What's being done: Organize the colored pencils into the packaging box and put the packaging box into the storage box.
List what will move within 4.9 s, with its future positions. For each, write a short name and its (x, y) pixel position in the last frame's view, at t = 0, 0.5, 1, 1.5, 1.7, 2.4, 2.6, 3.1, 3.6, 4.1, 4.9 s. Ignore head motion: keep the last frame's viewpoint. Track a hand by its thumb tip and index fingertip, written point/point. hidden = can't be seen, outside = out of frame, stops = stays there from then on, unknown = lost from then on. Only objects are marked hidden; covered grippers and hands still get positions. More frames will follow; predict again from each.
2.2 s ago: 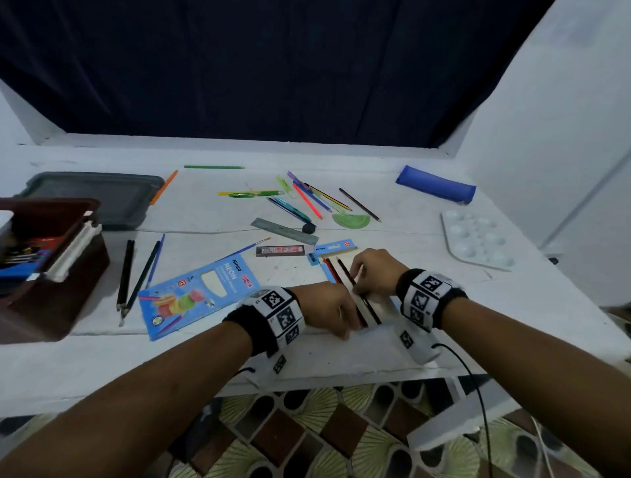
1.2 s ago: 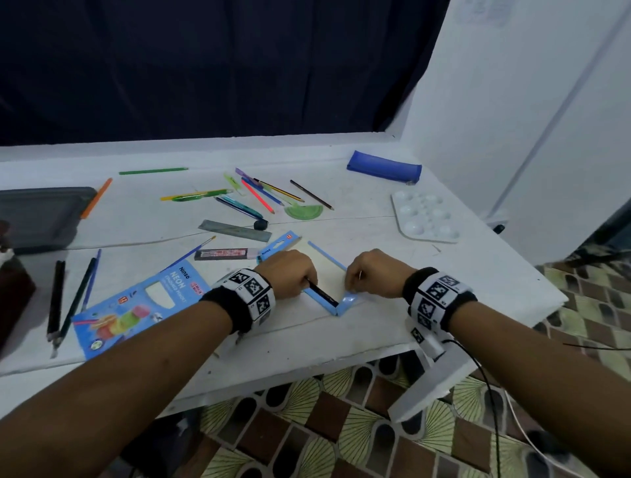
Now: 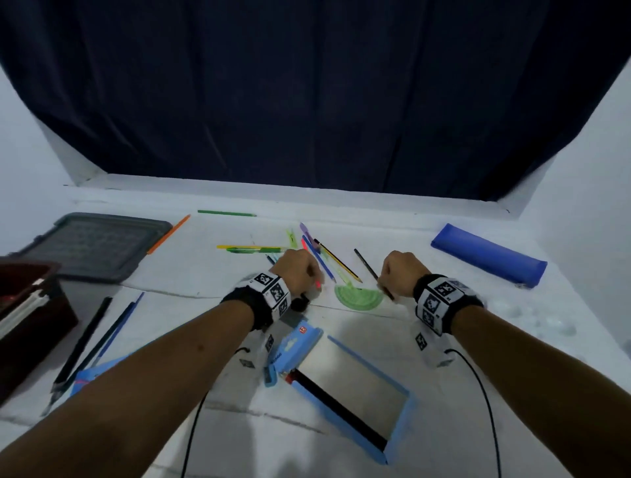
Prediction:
neon red pencil: (306, 246) (331, 271) (349, 297) (353, 370) (357, 385) (334, 382) (339, 403) (325, 404) stops
brown pencil: (373, 273) (372, 275) (397, 296) (409, 369) (413, 387) (406, 386) (404, 389) (394, 363) (338, 355) (317, 385) (335, 394)
left hand: (309, 278)/(319, 282) (333, 271)/(335, 274) (323, 268)/(321, 258) (318, 336)/(324, 331) (323, 345)/(333, 345) (304, 343)/(318, 349) (315, 366)/(319, 375) (300, 357)/(314, 360) (280, 356)/(289, 350) (280, 360)/(287, 343) (280, 356)/(286, 340)
right hand: (384, 280)/(391, 285) (383, 285)/(388, 284) (407, 311)/(415, 320) (420, 389)/(421, 401) (426, 411)/(425, 425) (414, 409)/(412, 421) (413, 410)/(413, 423) (411, 377)/(387, 372) (329, 344)/(322, 337) (334, 385)/(329, 390) (327, 380)/(329, 384)

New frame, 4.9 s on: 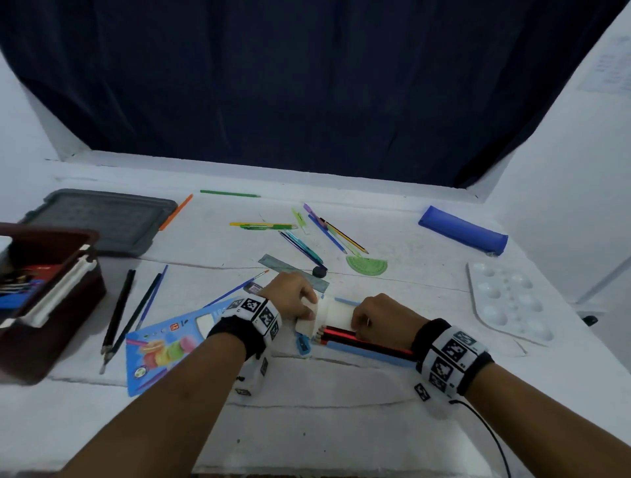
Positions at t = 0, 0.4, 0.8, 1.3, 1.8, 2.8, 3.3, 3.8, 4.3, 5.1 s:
dark brown pencil: (119, 310) (119, 310) (115, 318) (185, 288) (244, 247) (375, 322) (378, 331) (368, 332) stops
dark green pencil: (135, 316) (135, 316) (135, 316) (193, 295) (264, 256) (417, 297) (421, 299) (398, 290) (360, 323) (349, 328)
blue paintbrush: (153, 296) (153, 296) (153, 296) (205, 284) (247, 274) (259, 265) stops
blue colored-pencil box sleeve: (177, 343) (177, 343) (177, 343) (223, 330) (219, 338) stops
left hand: (314, 313)/(316, 300) (180, 285)/(185, 284) (115, 320)/(90, 326) (176, 292)/(168, 294) (216, 267)/(218, 267) (335, 297)/(346, 303) (338, 318)/(348, 320) (319, 320)/(330, 304) (311, 325)/(318, 310) (311, 327)/(316, 309)
right hand: (360, 327)/(359, 331) (256, 280)/(257, 286) (141, 298)/(127, 302) (217, 277)/(211, 279) (286, 251)/(283, 253) (419, 308)/(422, 313) (421, 309)/(422, 314) (402, 297)/(397, 297) (380, 327)/(371, 325) (372, 336)/(364, 336)

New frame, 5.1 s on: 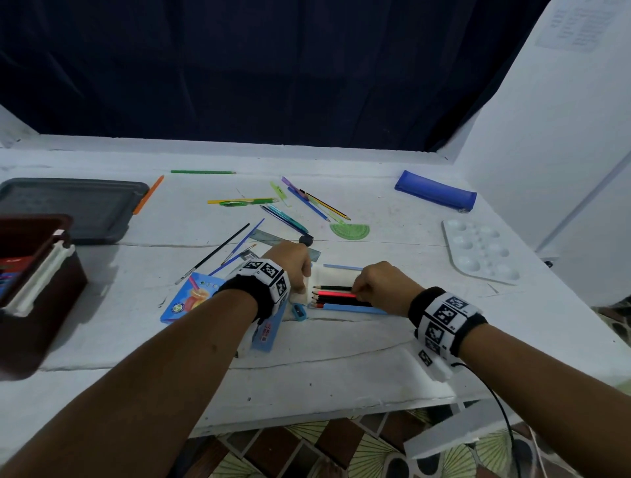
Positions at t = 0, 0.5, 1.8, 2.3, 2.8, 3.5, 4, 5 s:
dark green pencil: (340, 288) (340, 288) (332, 287) (327, 286) (355, 287) stops
blue pencil: (306, 202) (306, 202) (306, 202) (306, 202) (306, 202) (318, 213) (321, 205) (199, 238)
left hand: (305, 291)/(307, 275) (305, 292)/(307, 275) (304, 291)/(307, 275) (304, 290)/(307, 274) (296, 225)/(297, 230) (306, 211)/(309, 213) (304, 195)/(314, 197) (188, 235)/(194, 237)
right hand: (363, 292)/(355, 294) (358, 285)/(351, 291) (340, 278)/(341, 283) (339, 282)/(335, 282) (345, 218)/(348, 223) (338, 203)/(334, 211) (334, 207)/(332, 213) (263, 197)/(263, 200)

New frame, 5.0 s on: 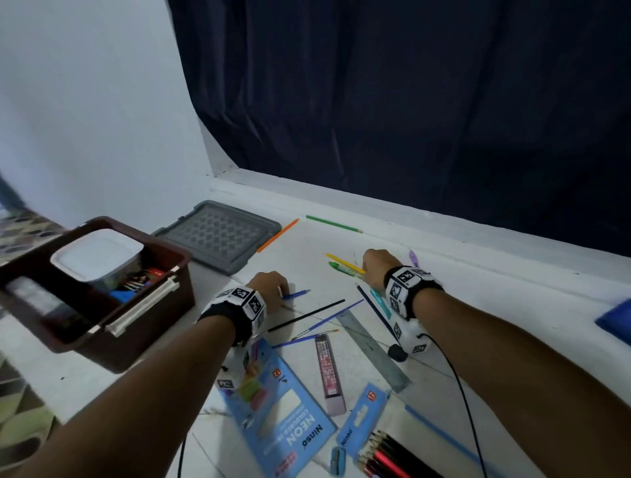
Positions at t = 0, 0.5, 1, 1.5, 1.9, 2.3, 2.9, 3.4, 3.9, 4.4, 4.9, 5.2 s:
blue pencil: (294, 295) (333, 281) (422, 366) (467, 450) (465, 453) (455, 453) (439, 441) stops
yellow pencil: (348, 264) (386, 273) (499, 400) outside outside outside (422, 403) (416, 432) (447, 448) stops
orange pencil: (278, 235) (278, 235) (278, 235) (278, 235) (278, 235) (278, 235) (278, 235) (278, 235) (278, 235) (278, 235) (296, 218) (301, 218)
left hand: (280, 293)/(287, 294) (321, 294)/(325, 289) (410, 351)/(401, 339) (421, 443)/(421, 432) (417, 450)/(423, 444) (407, 434)/(419, 445) (351, 415)/(352, 405) (352, 419)/(353, 410) (324, 356)/(322, 356) (298, 251)/(298, 249) (290, 226)/(286, 223) (298, 217)/(291, 219)
right hand: (372, 274)/(370, 277) (402, 296)/(401, 296) (518, 445)/(498, 411) outside outside outside (433, 438)/(433, 423) (443, 457)/(433, 463) (388, 370)/(390, 377) (344, 258)/(339, 266) (358, 238)/(361, 243) (363, 231)/(365, 237)

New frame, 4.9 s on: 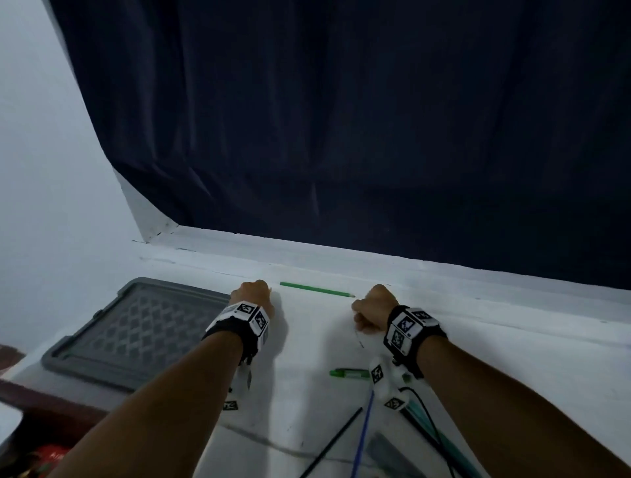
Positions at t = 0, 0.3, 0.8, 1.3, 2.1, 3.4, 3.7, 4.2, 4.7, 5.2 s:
orange pencil: (270, 290) (275, 286) hidden hidden (301, 342) outside outside outside outside outside
green pencil: (317, 289) (317, 290) (320, 289) (319, 293) (395, 309) outside outside outside outside outside
left hand: (264, 303)/(258, 298) (272, 287)/(261, 291) (286, 288)/(276, 299) (288, 289)/(280, 296) (313, 323)/(319, 317) outside outside outside outside outside
right hand: (356, 308)/(359, 314) (358, 297)/(362, 304) (354, 296)/(356, 298) (345, 295)/(352, 298) (451, 291)/(449, 296) outside outside outside outside outside

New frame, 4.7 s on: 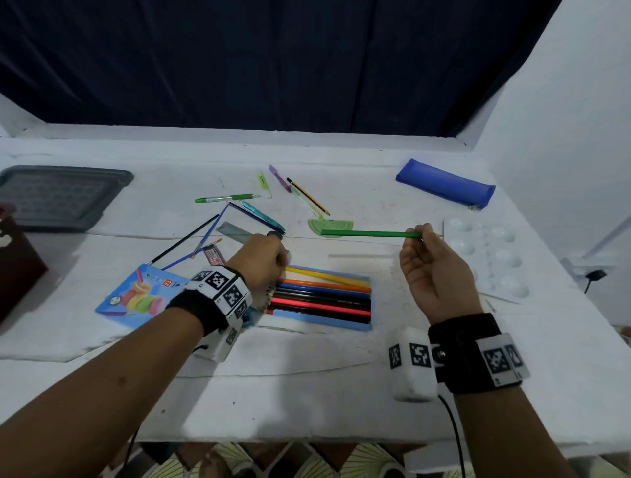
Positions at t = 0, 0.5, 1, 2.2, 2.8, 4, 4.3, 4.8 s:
green pencil: (371, 234) (356, 219) (325, 256) (313, 282) (320, 279) (307, 278) stops
navy pencil: (253, 217) (253, 217) (253, 217) (253, 217) (253, 217) (252, 212) (255, 213) (270, 221)
left hand: (281, 271)/(283, 268) (279, 279)/(284, 278) (260, 278)/(262, 277) (259, 290)/(261, 275) (259, 289)/(260, 275) (256, 291)/(257, 274) (256, 290)/(256, 275) (256, 277)/(254, 268)
right hand: (425, 225)/(418, 228) (406, 188)/(396, 189) (293, 224)/(295, 229) (294, 277)/(291, 273) (306, 274)/(309, 279) (278, 223)/(274, 218) (277, 227)/(275, 217) (292, 225)/(297, 229)

